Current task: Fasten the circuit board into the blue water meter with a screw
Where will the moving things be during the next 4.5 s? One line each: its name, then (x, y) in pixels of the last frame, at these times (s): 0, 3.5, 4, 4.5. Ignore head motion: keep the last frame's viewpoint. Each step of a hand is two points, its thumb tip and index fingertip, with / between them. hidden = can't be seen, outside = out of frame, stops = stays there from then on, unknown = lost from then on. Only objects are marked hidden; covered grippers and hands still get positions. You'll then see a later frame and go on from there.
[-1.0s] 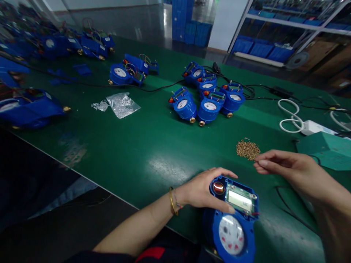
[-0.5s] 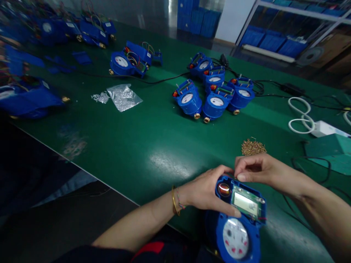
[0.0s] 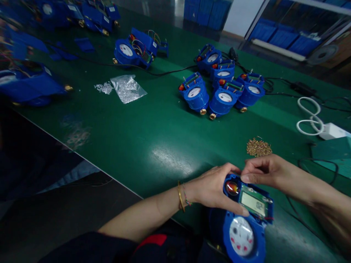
blue water meter with circuit board and LCD: (245, 218) (241, 214) (239, 206) (245, 203)
black and grey electric screwdriver: hidden hidden outside (344, 141)
left hand: (252, 220)/(242, 176) (248, 220)/(237, 183) (240, 226)/(234, 179) (237, 175)/(236, 176)

